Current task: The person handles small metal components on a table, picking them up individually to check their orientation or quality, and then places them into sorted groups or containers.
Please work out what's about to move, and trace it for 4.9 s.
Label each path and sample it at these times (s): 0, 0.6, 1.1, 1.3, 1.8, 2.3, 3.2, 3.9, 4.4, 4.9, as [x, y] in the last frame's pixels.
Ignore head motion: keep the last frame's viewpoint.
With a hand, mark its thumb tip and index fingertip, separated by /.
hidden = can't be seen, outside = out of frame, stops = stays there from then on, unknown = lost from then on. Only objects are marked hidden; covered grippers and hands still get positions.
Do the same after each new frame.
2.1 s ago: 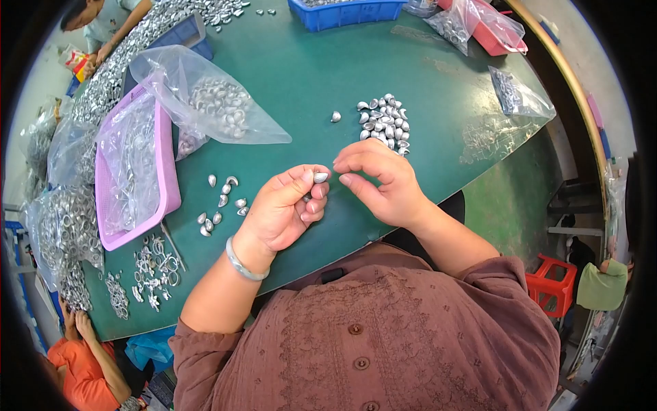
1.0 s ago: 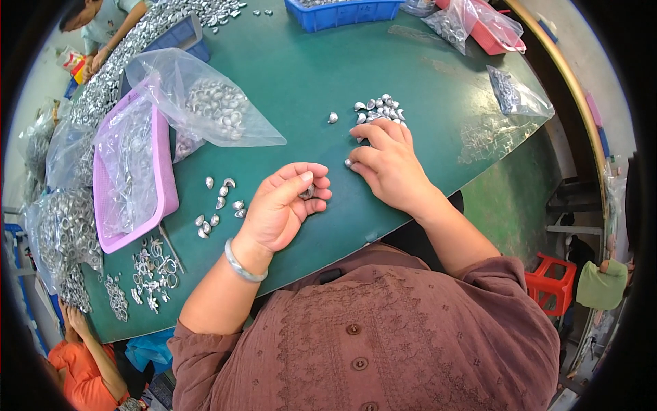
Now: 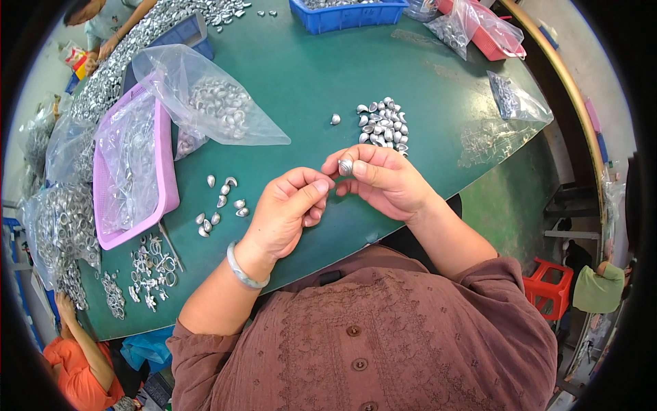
silver teardrop metal shell: [345, 167] [331, 180] [333, 183] [333, 183] [334, 186] [334, 188] [328, 181] [331, 178] [320, 174] [316, 173]
left hand: [322, 183]/[329, 185] [324, 178]/[332, 169] [323, 185]/[328, 175] [324, 186]/[327, 175] [325, 186]/[329, 178] [327, 188]/[333, 181] [318, 181]/[326, 173] [321, 183]/[326, 172] [313, 172]/[320, 171] [312, 172]/[320, 176]
right hand: [358, 164]/[341, 166] [343, 171]/[331, 176] [339, 182]/[328, 183] [340, 183]/[330, 186] [341, 185]/[335, 189] [341, 187]/[339, 193] [335, 192]/[326, 183] [337, 189]/[328, 180] [341, 185]/[330, 181] [338, 183]/[336, 172]

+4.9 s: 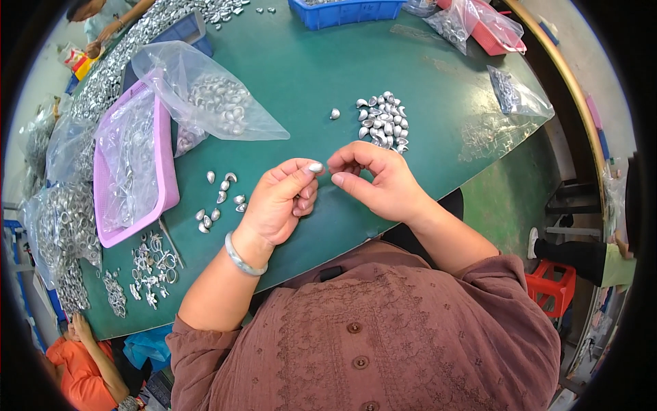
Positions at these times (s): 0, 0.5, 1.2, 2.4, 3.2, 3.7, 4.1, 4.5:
silver teardrop metal shell: [315, 167] [326, 175] [327, 174] hidden hidden hidden hidden hidden
silver teardrop metal shell: [335, 114] [335, 114] [335, 114] [328, 125] [319, 160] [318, 147] [318, 147] [312, 152]
left hand: [311, 166]/[320, 170] [316, 170]/[324, 174] [316, 168]/[323, 175] [307, 168]/[314, 157] [314, 167]/[319, 162] [313, 167]/[321, 162] [304, 164]/[312, 162] [270, 147]/[281, 138]
right hand: [337, 177]/[335, 166] [339, 180]/[337, 170] [333, 177]/[333, 169] [333, 134]/[334, 122] [328, 166]/[324, 158] [329, 107]/[333, 108] [334, 146]/[322, 135] [326, 154]/[313, 151]

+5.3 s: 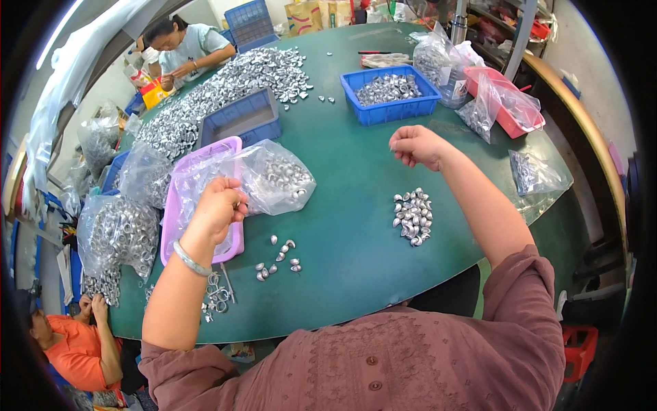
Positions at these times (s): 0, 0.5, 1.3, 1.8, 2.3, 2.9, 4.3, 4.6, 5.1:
silver teardrop metal shell: [377, 127] [385, 77] hidden hidden hidden hidden hidden hidden hidden
clear plastic bag of silver shells: [266, 178] [285, 185] [276, 183] [254, 170] [265, 167] [280, 180] stops
left hand: [239, 192]/[239, 181] [279, 161]/[286, 152] [266, 208]/[279, 210] [230, 173]/[242, 171] [250, 144]/[240, 107] [366, 234]/[366, 221] [377, 226]/[372, 230] [372, 227]/[372, 231] [375, 238]/[390, 232]
right hand: [393, 147]/[393, 148] [384, 79]/[389, 76] [325, 206]/[320, 200] [270, 133]/[271, 139] [282, 114]/[282, 121] [405, 237]/[402, 213] [413, 233]/[405, 226] [413, 229]/[406, 223] [406, 242]/[402, 233]

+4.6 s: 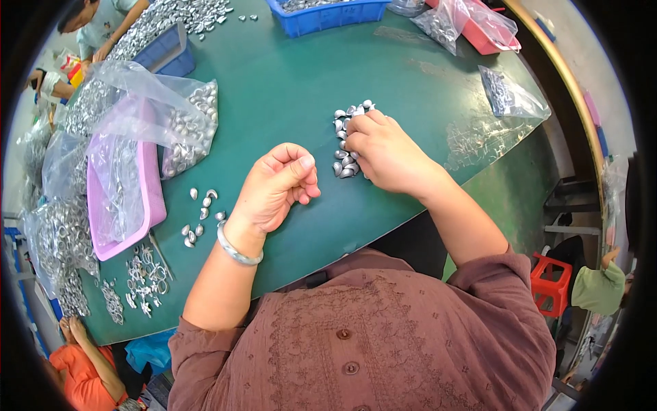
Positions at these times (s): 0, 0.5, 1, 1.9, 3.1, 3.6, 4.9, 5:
silver teardrop metal shell: hidden [352, 166] [347, 171] [340, 176] [340, 182] [343, 175] hidden hidden
left hand: [307, 157]/[309, 162] [313, 171]/[334, 161] [309, 163]/[328, 160] [304, 159]/[330, 168] [312, 160]/[330, 170] [312, 163]/[332, 167] [333, 71]/[335, 68] [339, 106]/[340, 100]
right hand: [364, 154]/[354, 147] [356, 173]/[349, 161] [352, 178]/[345, 164] [344, 186]/[344, 170] [343, 185]/[334, 175] [346, 185]/[338, 159] [408, 135]/[404, 128] [405, 137]/[401, 130]

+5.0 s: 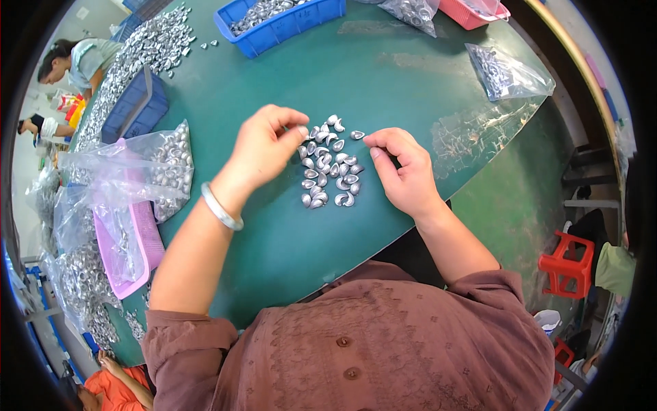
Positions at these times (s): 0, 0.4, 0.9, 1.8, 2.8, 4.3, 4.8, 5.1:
silver teardrop metal shell: hidden hidden [305, 200] [297, 214] [298, 226] hidden hidden hidden
silver teardrop metal shell: hidden hidden hidden hidden [310, 220] [260, 219] stops
left hand: [303, 129]/[305, 121] [313, 146]/[316, 139] [298, 203]/[297, 190] [299, 219]/[300, 201] [288, 222]/[299, 209] [250, 216]/[263, 206] stops
right hand: [379, 150]/[373, 143] [372, 151]/[367, 147] [360, 199]/[353, 186] [332, 203]/[327, 194] [321, 220]/[319, 218] [272, 228]/[265, 215] stops

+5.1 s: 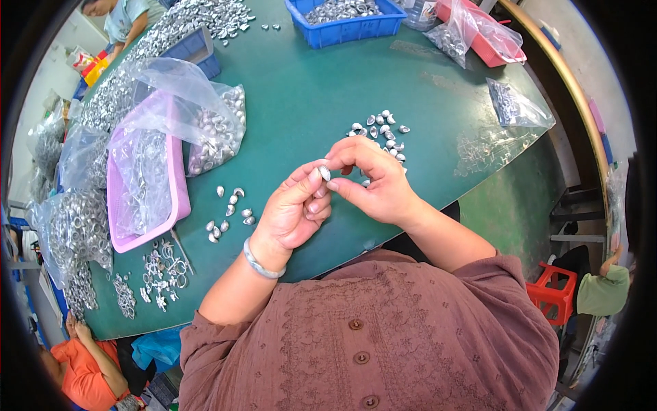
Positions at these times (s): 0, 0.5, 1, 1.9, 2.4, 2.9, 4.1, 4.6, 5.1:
silver teardrop metal shell: hidden hidden [329, 177] [326, 178] [334, 180] [320, 175] hidden [321, 184] [315, 181]
silver teardrop metal shell: [365, 183] [365, 183] [365, 183] [365, 183] [365, 183] [365, 183] [345, 184] [338, 184] [338, 182]
right hand: [334, 182]/[334, 168] [334, 178]/[332, 164] [351, 19]/[350, 22] [342, 191]/[332, 171] [343, 189]/[338, 173] [369, 190]/[366, 174] [331, 189]/[335, 188] [336, 191]/[328, 183] [344, 191]/[331, 163]

